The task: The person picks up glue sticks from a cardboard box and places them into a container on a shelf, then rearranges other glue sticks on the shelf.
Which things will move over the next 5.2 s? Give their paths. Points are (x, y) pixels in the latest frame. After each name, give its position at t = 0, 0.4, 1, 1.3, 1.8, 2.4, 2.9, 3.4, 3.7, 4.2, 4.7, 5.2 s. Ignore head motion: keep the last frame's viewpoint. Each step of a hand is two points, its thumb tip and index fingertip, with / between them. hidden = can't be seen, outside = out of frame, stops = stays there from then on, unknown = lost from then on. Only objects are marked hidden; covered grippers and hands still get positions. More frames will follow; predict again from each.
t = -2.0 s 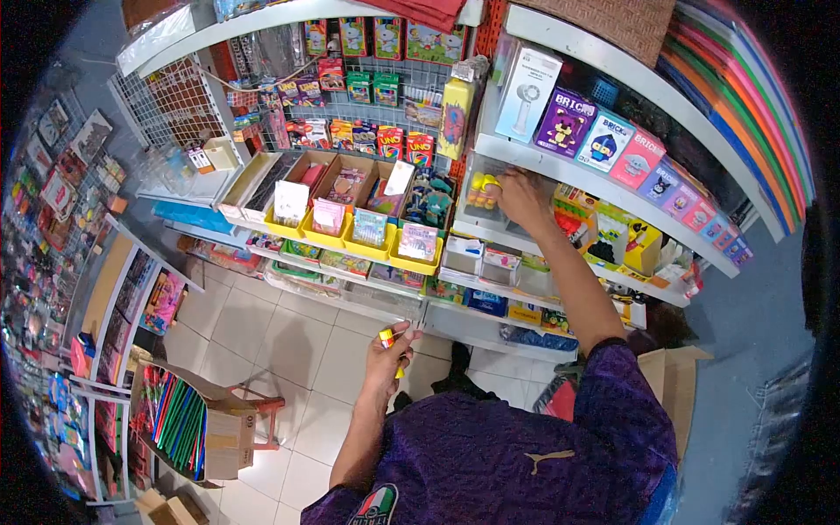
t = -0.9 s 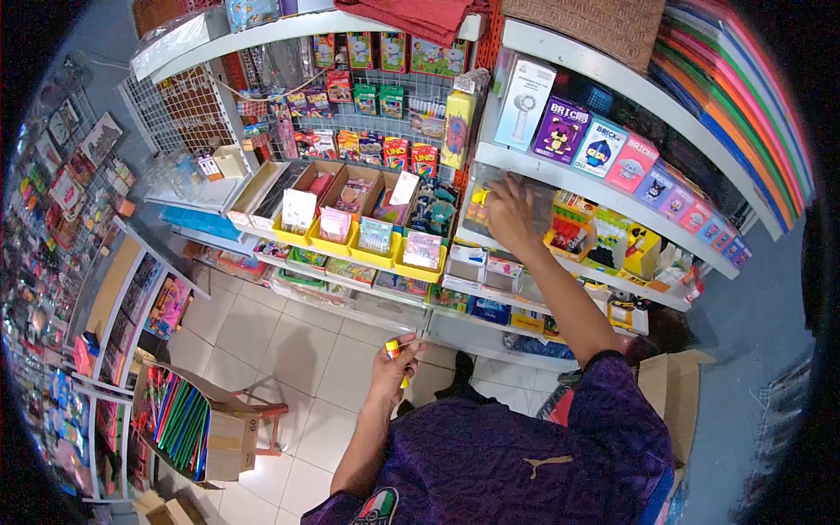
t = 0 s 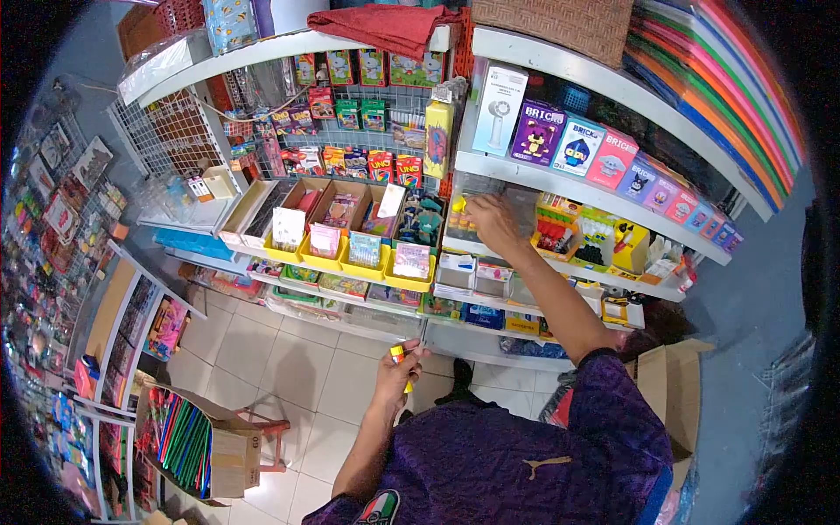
yellow glue stick: (402, 367) (395, 357) (415, 320) (414, 335) (426, 343) (486, 203) stops
left hand: (420, 351)/(417, 343) (357, 327)/(403, 319) (413, 323)/(410, 309) (403, 323)/(412, 311) (419, 332)/(410, 313) (401, 341)/(401, 331) (400, 343)/(399, 335) stops
right hand: (475, 217)/(470, 210) (460, 239)/(462, 230) (435, 306)/(431, 307) (425, 335)/(422, 336) (430, 328)/(423, 316) (485, 208)/(488, 196) (485, 206)/(491, 204) (487, 203)/(494, 200) (491, 204)/(495, 201) (493, 199)/(489, 190) stops

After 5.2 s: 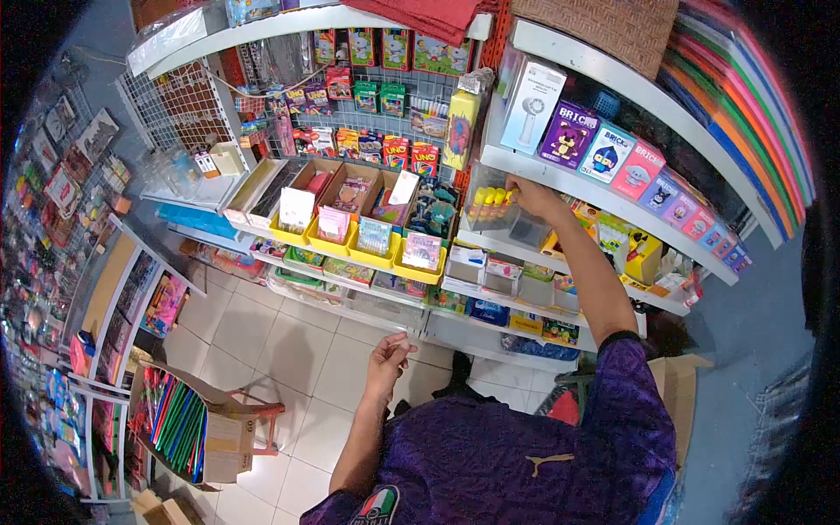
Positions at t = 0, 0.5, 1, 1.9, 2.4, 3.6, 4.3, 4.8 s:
left hand: (408, 344)/(406, 335) (406, 344)/(405, 336) (407, 347)/(407, 338) (407, 345)/(406, 335) (403, 354)/(403, 346) (405, 352)/(406, 344) (400, 355)/(401, 348) (412, 363)/(413, 355)
right hand: (514, 197)/(513, 187) (513, 197)/(512, 187) (507, 198)/(510, 189) (509, 198)/(511, 197) (497, 211)/(494, 205) (530, 228)/(530, 220) (529, 235)/(532, 219) (496, 267)/(502, 243)

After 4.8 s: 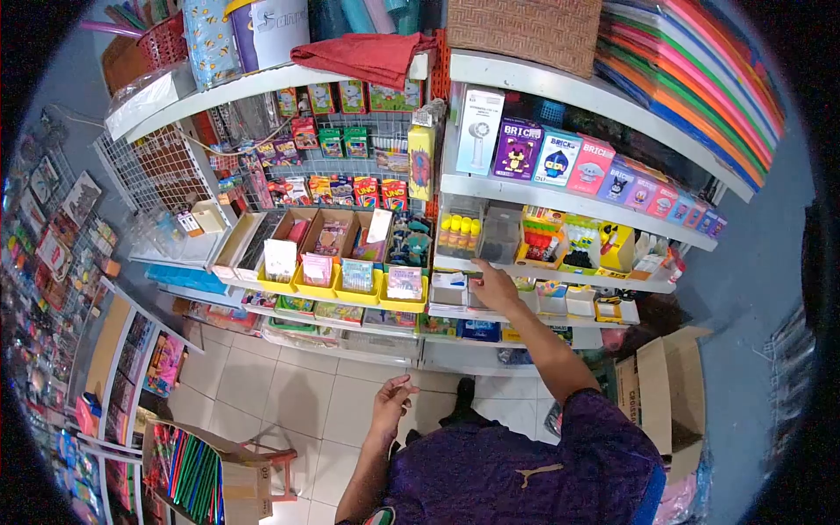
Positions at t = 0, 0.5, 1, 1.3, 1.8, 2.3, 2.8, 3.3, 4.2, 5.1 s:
left hand: (408, 386)/(409, 379) (427, 391)/(418, 374) (453, 391)/(435, 373) (428, 487)/(421, 489) (457, 465)/(454, 465) (517, 422)/(508, 419) (508, 495)/(500, 495) (553, 471)/(538, 471) (568, 476)/(552, 474) (559, 496)/(543, 496)
right hand: (474, 285)/(475, 262) (459, 331)/(456, 337) (521, 366)/(492, 378) (612, 402)/(600, 401) (672, 402)/(670, 398) (692, 394)/(691, 390) (660, 419)/(660, 420) (646, 423)/(647, 425) stops

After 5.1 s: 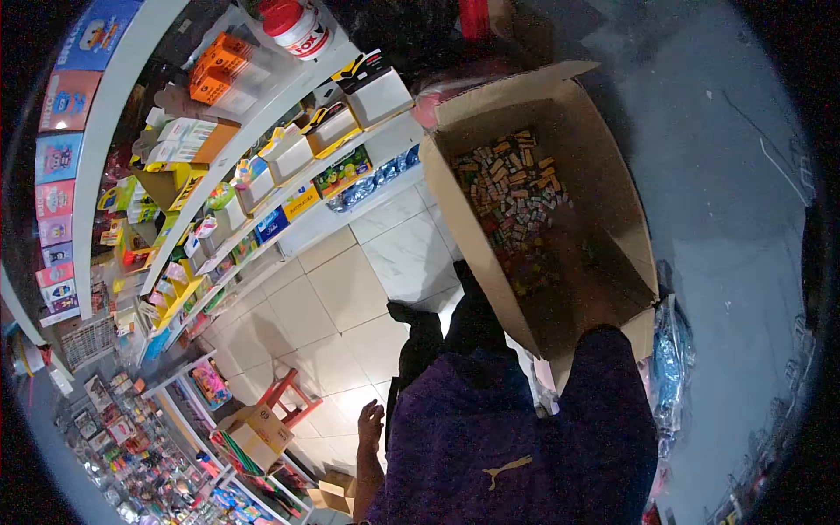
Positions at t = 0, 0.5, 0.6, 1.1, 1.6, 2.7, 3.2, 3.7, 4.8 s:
bunch of yellow glue sticks: hidden hidden hidden hidden hidden (486, 286) (398, 319) (396, 320) (368, 340)
left hand: (381, 407)/(375, 400) (376, 393)/(371, 385) (377, 393)/(372, 385) (382, 395)/(378, 388) (380, 400)/(376, 393) (426, 330)/(428, 294) (362, 322)/(408, 280) (358, 297)/(410, 286) (375, 341)/(370, 320)
right hand: (545, 246)/(550, 243) (533, 268)/(538, 263) (532, 269)/(537, 264) (533, 262)/(537, 258) (524, 271)/(529, 266) (466, 313)/(467, 290) (406, 354)/(413, 305) (386, 304)/(404, 257) (539, 225)/(541, 217)

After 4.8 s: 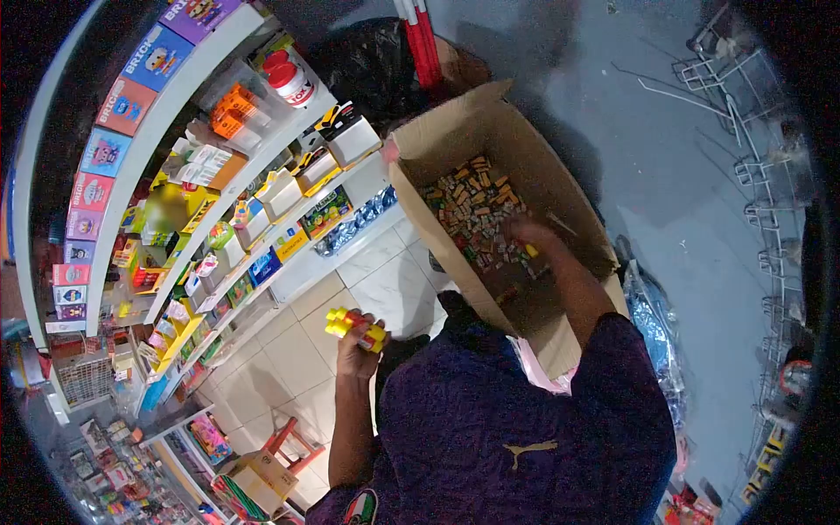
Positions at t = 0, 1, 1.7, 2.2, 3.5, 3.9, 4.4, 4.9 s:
bunch of yellow glue sticks: (357, 329) (346, 385) (344, 391) (314, 409) (245, 484) (199, 465) (171, 424) (150, 413)
yellow glue stick: hidden hidden (514, 241) (365, 343) (191, 450) (172, 439) (152, 416) (147, 405)
yellow glue stick: (530, 248) hidden (539, 251) (403, 339) (202, 452) (175, 433) (150, 404) (150, 401)
left hand: (363, 328)/(358, 313) (350, 381)/(343, 372) (345, 386)/(343, 376) (320, 410)/(313, 397) (242, 482)/(239, 473) (199, 462)/(195, 456) (166, 420)/(168, 414) (146, 407)/(146, 402)
right hand: (498, 229)/(500, 223) (501, 283)/(499, 274) (513, 237)/(508, 228) (374, 340)/(361, 310) (185, 448)/(180, 437) (169, 437)/(166, 428) (154, 414)/(146, 407) (153, 410)/(141, 396)

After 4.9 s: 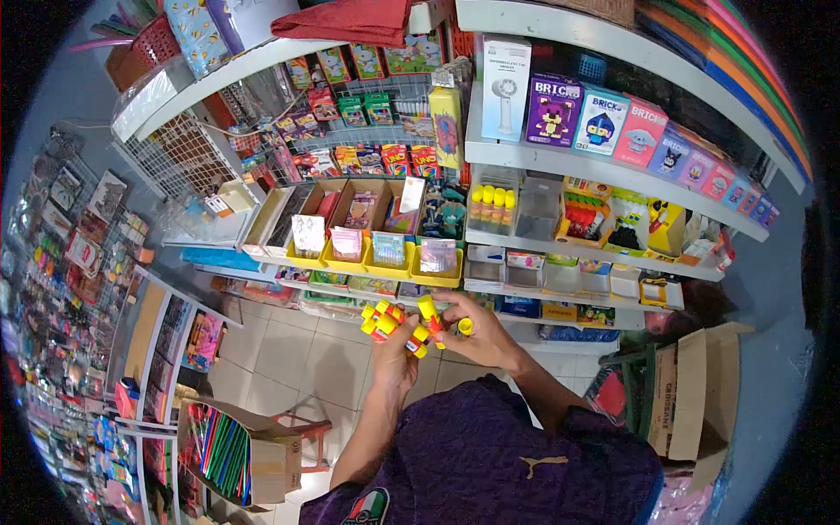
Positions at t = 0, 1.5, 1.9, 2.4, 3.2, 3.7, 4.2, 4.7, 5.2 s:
bunch of yellow glue sticks: (394, 328) (389, 354) (387, 352) (385, 356) (389, 361) (390, 361) (393, 359) (404, 354) (432, 348)
yellow glue stick: (432, 322) (492, 188) (489, 189) (475, 200) (475, 205) (472, 207) (474, 202) stops
yellow glue stick: (465, 327) (508, 198) (505, 198) (489, 201) (491, 200) (489, 201) (499, 226) (509, 255) (461, 315)
left hand: (412, 318)/(401, 309) (408, 346)/(397, 337) (406, 345)/(395, 337) (402, 348)/(393, 339) (407, 353)/(398, 345) (406, 354)/(397, 346) (408, 352)/(401, 342) (426, 352)/(415, 338) (456, 348)/(449, 336)
right hand: (441, 338)/(436, 299) (492, 192)/(498, 177) (490, 196)/(495, 180) (475, 207)/(484, 193) (473, 195)/(481, 192) (472, 200)/(476, 192) (475, 206)/(473, 192) (506, 200)/(493, 207) (481, 267)/(446, 282)

